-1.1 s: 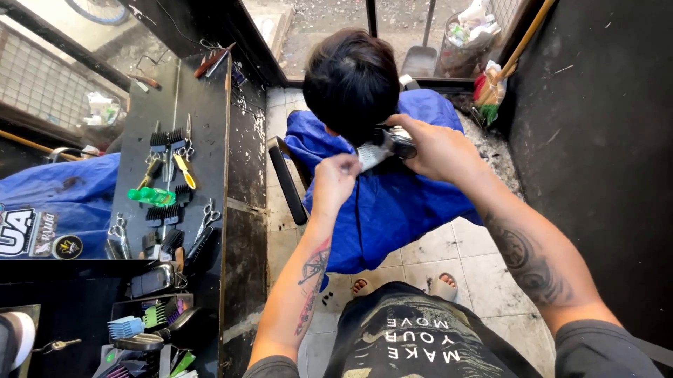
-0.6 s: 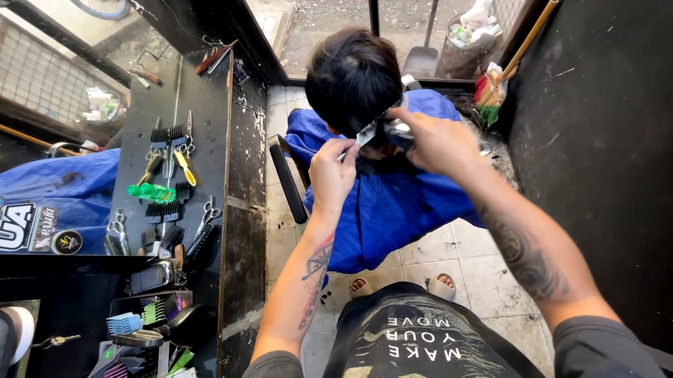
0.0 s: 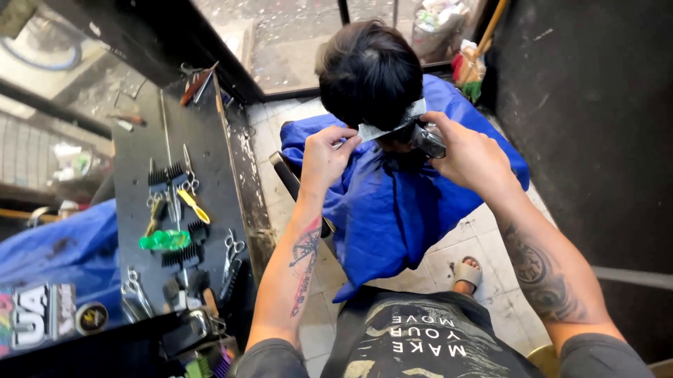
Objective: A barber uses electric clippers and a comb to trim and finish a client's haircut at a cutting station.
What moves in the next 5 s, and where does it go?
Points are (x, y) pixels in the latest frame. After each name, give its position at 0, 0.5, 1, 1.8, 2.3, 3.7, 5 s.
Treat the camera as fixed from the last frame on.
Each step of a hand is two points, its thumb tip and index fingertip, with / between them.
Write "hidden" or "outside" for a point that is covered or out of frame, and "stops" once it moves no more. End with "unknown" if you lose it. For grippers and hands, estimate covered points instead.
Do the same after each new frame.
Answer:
black electric hair clippers: (427, 140) (393, 148) (434, 137) (427, 134) (387, 157) (381, 150) (426, 147)
white barber comb: (387, 123) (393, 118) (393, 124) (379, 113) (382, 136) (383, 126) (386, 126)
left hand: (361, 139)/(360, 134) (360, 140)/(361, 139) (361, 141)/(361, 140) (345, 126)/(346, 123) (354, 147)/(356, 144) (352, 135)/(351, 132) (351, 136)/(353, 132)
right hand: (437, 161)/(429, 120) (408, 166)/(396, 125) (439, 160)/(433, 118) (428, 159)/(429, 113) (396, 175)/(392, 133) (386, 170)/(389, 132) (426, 171)/(428, 127)

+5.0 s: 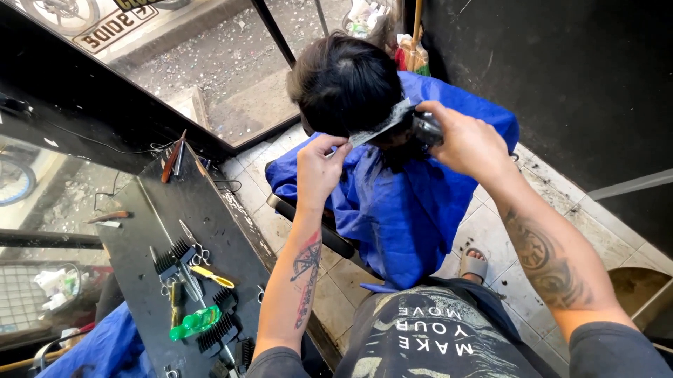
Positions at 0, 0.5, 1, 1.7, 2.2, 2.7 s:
black electric hair clippers: (426, 129) (422, 134) (462, 136) (594, 158) (602, 203) (570, 198)
white barber comb: (379, 125) (380, 147) (407, 173) (416, 121) (307, 52) (326, 32)
left hand: (349, 147)/(350, 142) (357, 159)/(358, 154) (369, 184)/(374, 186) (377, 136)/(382, 137) (331, 73)/(301, 71) (342, 47)/(303, 50)
right hand: (435, 151)/(420, 110) (435, 147)/(412, 110) (462, 163)/(453, 107) (582, 166)/(568, 124) (591, 205)/(583, 170) (560, 200)/(551, 165)

